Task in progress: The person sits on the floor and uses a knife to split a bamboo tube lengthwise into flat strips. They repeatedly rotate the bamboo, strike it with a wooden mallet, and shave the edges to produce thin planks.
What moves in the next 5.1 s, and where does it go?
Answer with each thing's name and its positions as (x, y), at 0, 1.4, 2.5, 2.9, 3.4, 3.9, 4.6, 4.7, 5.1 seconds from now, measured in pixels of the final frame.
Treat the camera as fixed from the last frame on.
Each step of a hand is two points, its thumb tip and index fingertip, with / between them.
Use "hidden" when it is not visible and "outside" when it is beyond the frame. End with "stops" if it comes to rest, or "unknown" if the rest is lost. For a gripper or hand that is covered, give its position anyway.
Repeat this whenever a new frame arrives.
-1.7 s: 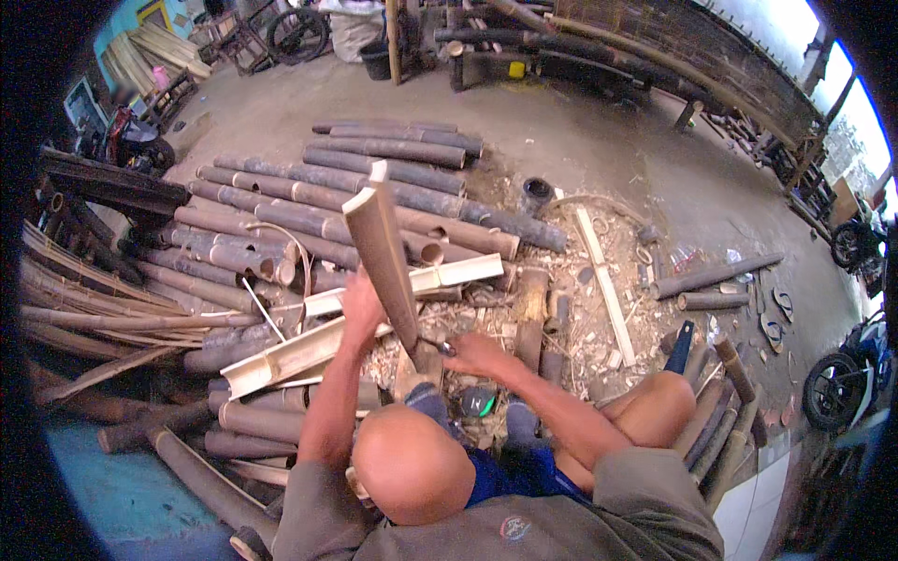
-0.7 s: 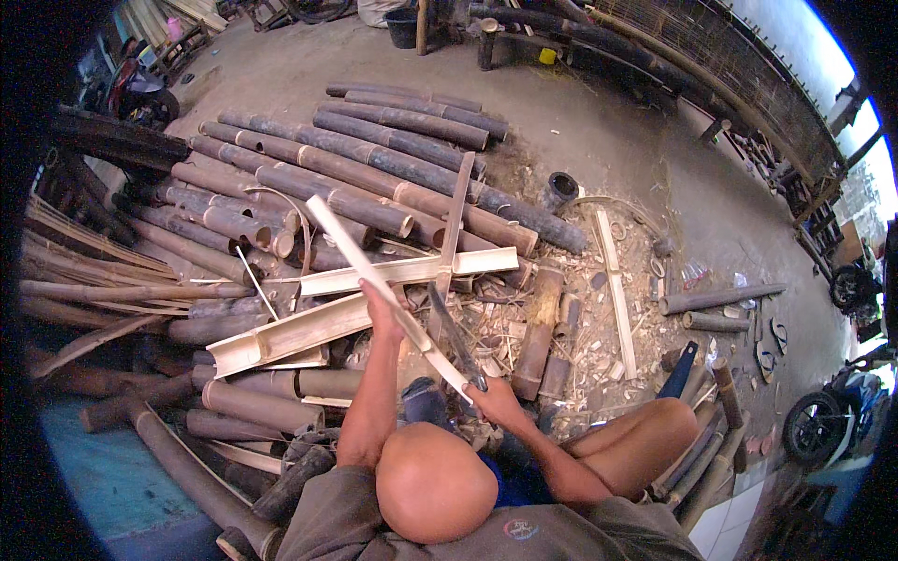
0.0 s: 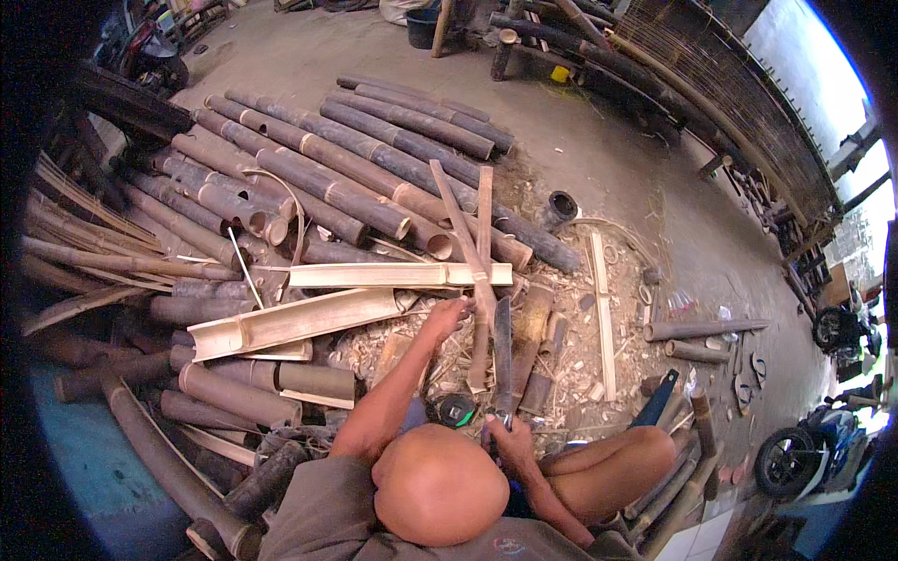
long machete knife: (502, 358) (506, 364) (502, 246) (443, 232) (381, 239) (432, 226) (526, 178) (556, 151) (613, 142)
narrow split bamboo strip: (464, 238) (500, 242) stops
curved bamboo slat with dark skin: (400, 275) (385, 255) (485, 383) (529, 479) (553, 494) (550, 460) (520, 355) (539, 340) (576, 331)
left hand: (463, 300)/(469, 302) (307, 244)/(317, 235) (434, 234)/(422, 209) (439, 305)/(428, 282) (432, 329)/(426, 309) (438, 320)/(434, 295) (463, 320)/(463, 305) (469, 316)/(470, 300) (481, 321)/(479, 299)
right hand: (490, 418)/(491, 436) (508, 389)/(502, 400) (506, 373)/(520, 369) (470, 375)/(493, 352) (449, 385)/(474, 343) (459, 375)/(480, 348) (546, 362)/(561, 335) (554, 359)/(568, 328) (589, 349)/(597, 315)

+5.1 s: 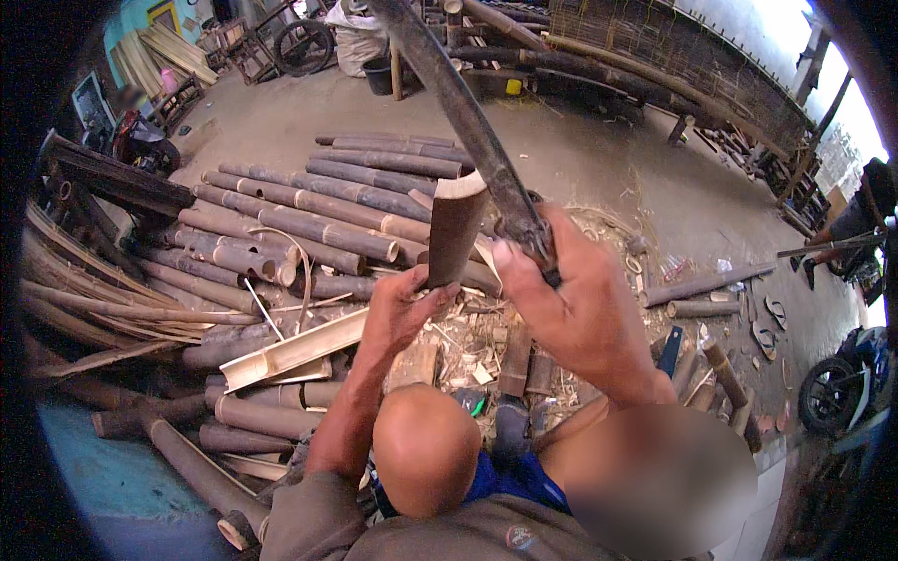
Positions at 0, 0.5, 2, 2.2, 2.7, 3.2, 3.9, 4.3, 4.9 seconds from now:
long machete knife: (463, 119) (457, 227) (429, 324) (422, 323) (418, 325) (435, 369) (461, 354) (454, 353) (457, 361)
curved bamboo slat with dark skin: (452, 236) (442, 267) (375, 257) (354, 266) (359, 254) (318, 431) (360, 332) (323, 324) (294, 329)
narrow dark bamboo strip: hidden hidden (392, 227) (372, 241) (375, 228) (298, 385) (397, 301) stops
left hand: (451, 293)/(447, 277) (426, 290)/(418, 275) (387, 230)/(382, 213) (368, 249)/(363, 236) (374, 253)/(367, 234) (316, 332)/(334, 315) (313, 327)/(343, 315) (298, 302)/(309, 311) (288, 307)/(305, 305)
right hand: (491, 262)/(508, 245) (478, 270)/(504, 266) (429, 334)/(445, 324) (421, 336)/(436, 328) (422, 338)/(434, 333) (443, 382)/(453, 373) (462, 388)/(467, 399) (459, 382)/(462, 391) (462, 388)/(468, 397)

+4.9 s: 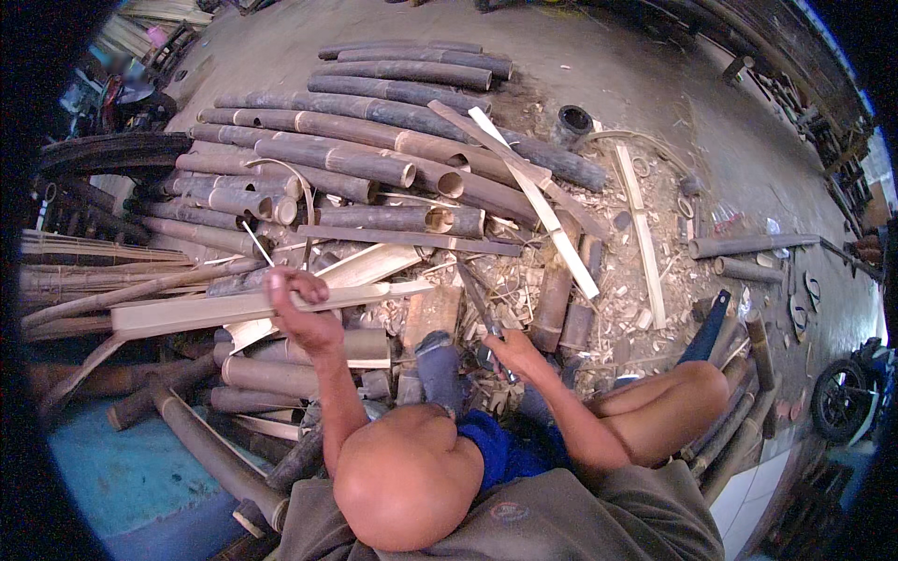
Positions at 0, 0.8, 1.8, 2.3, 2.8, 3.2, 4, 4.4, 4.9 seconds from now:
long machete knife: (481, 309) (260, 323) (312, 317) (370, 315) (404, 306) (374, 330) (414, 310) (355, 334) (460, 311)
curved bamboo slat with dark skin: (281, 304) (313, 340) (304, 329) (290, 338) (306, 334) (308, 342) (316, 343) stops
left hand: (269, 278)/(291, 271) (205, 348)/(209, 315) (215, 316)/(188, 301) (182, 330)/(187, 308) (206, 318)/(205, 300) (229, 327)/(188, 330) (194, 354)/(190, 328) (193, 372)/(186, 346) (187, 372)/(185, 349)
right hand: (487, 340)/(493, 350) (358, 392)/(362, 361) (381, 377)/(388, 357) (401, 356)/(413, 343) (429, 356)/(440, 346) (405, 363)/(415, 349) (432, 343)/(446, 338) (411, 374)/(423, 357) (459, 346)/(471, 339)

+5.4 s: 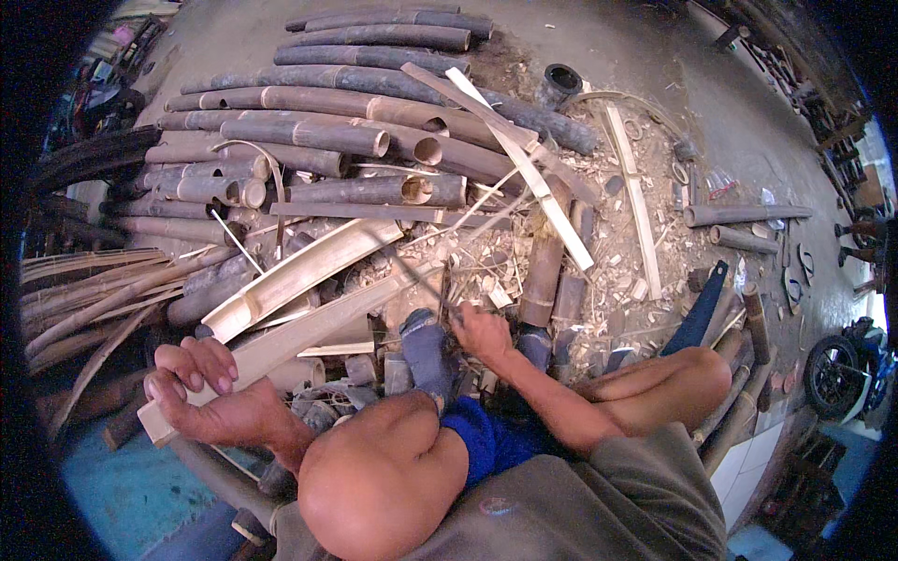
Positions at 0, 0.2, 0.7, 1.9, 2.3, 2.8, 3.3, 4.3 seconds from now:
long machete knife: (418, 278) (449, 265) (435, 257) (279, 332) (313, 357) (294, 310) (448, 286) (449, 288)
curved bamboo slat with dark skin: (292, 338) (284, 333) (292, 345) (269, 342) (277, 364) (279, 350) (283, 336) (282, 319)
left hand: (150, 384)/(182, 379) (135, 385)/(175, 391) (151, 389)/(187, 400) (147, 340)/(173, 353) (163, 372)/(179, 368) (154, 375)/(166, 356) (133, 383)/(157, 374) (133, 343)/(161, 362)
right hand: (458, 321)/(472, 310) (468, 310)/(480, 310) (451, 311)/(465, 303) (362, 400)/(367, 361) (359, 407)/(368, 380) (377, 376)/(387, 351) (450, 314)/(463, 307) (452, 317)/(464, 317)

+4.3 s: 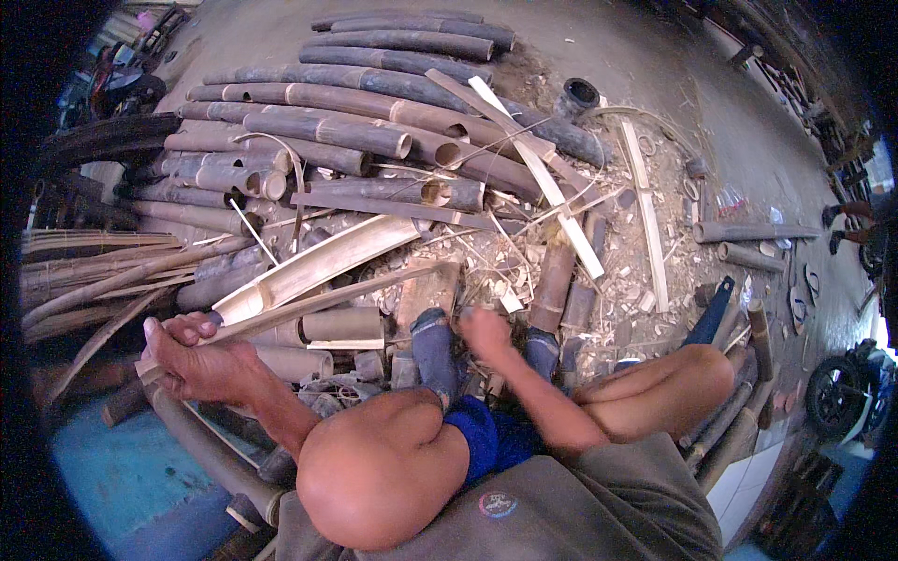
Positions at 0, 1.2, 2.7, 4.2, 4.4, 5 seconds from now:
long machete knife: (457, 292) (433, 300) (413, 316) (393, 289) (447, 275) (429, 262)
curved bamboo slat with dark skin: (297, 309) (276, 312) (297, 311) (290, 321) (288, 309) (286, 299)
left hand: (147, 322)/(173, 342) (128, 340)/(149, 310) (115, 363)/(165, 340) (134, 334)/(174, 359) (133, 312)/(171, 341) (140, 297)/(156, 305)
right hand: (460, 320)/(472, 321) (441, 327)/(453, 319) (422, 331)/(434, 318) (432, 335)/(447, 328) (460, 314)/(474, 314) (456, 316)/(469, 309)

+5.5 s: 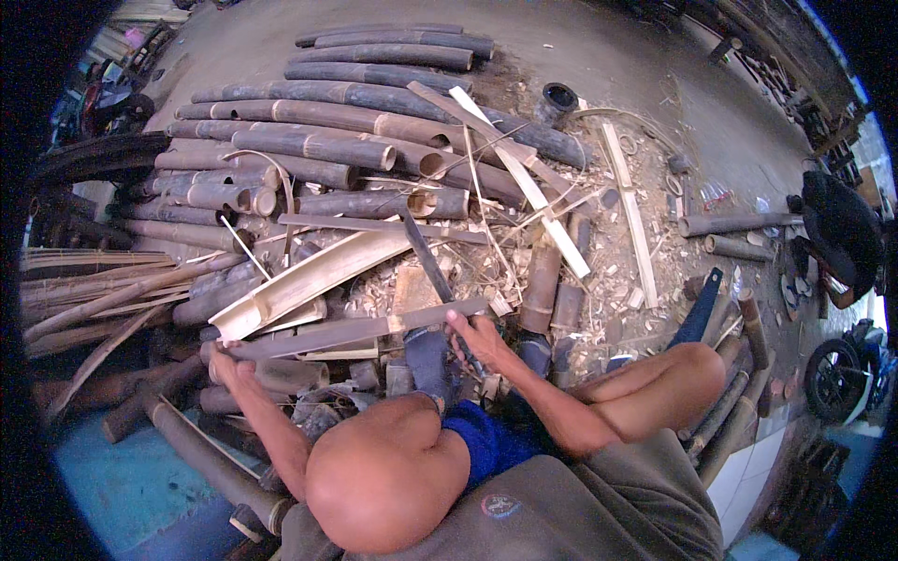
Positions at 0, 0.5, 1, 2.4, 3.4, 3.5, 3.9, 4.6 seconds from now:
long machete knife: (436, 278) (441, 243) (437, 285) (427, 274) (453, 306) (451, 297) (432, 266) (448, 284)
curved bamboo slat with dark skin: (351, 331) (440, 292) (282, 278) (304, 315) (305, 297) (302, 303) (290, 308) (289, 301)
left hand: (209, 336)/(221, 337) (401, 310)/(388, 286) (267, 256)/(293, 269) (223, 304)/(269, 320) (231, 283)/(270, 297) (230, 289)/(268, 301) (228, 291)/(269, 306) (226, 282)/(265, 294)
right hand: (451, 313)/(454, 337) (457, 315)/(467, 313) (468, 346)/(479, 335) (447, 317)/(461, 315) (451, 334)/(463, 328) (460, 329)/(472, 326) (459, 319)/(472, 317) (468, 326)/(482, 322)

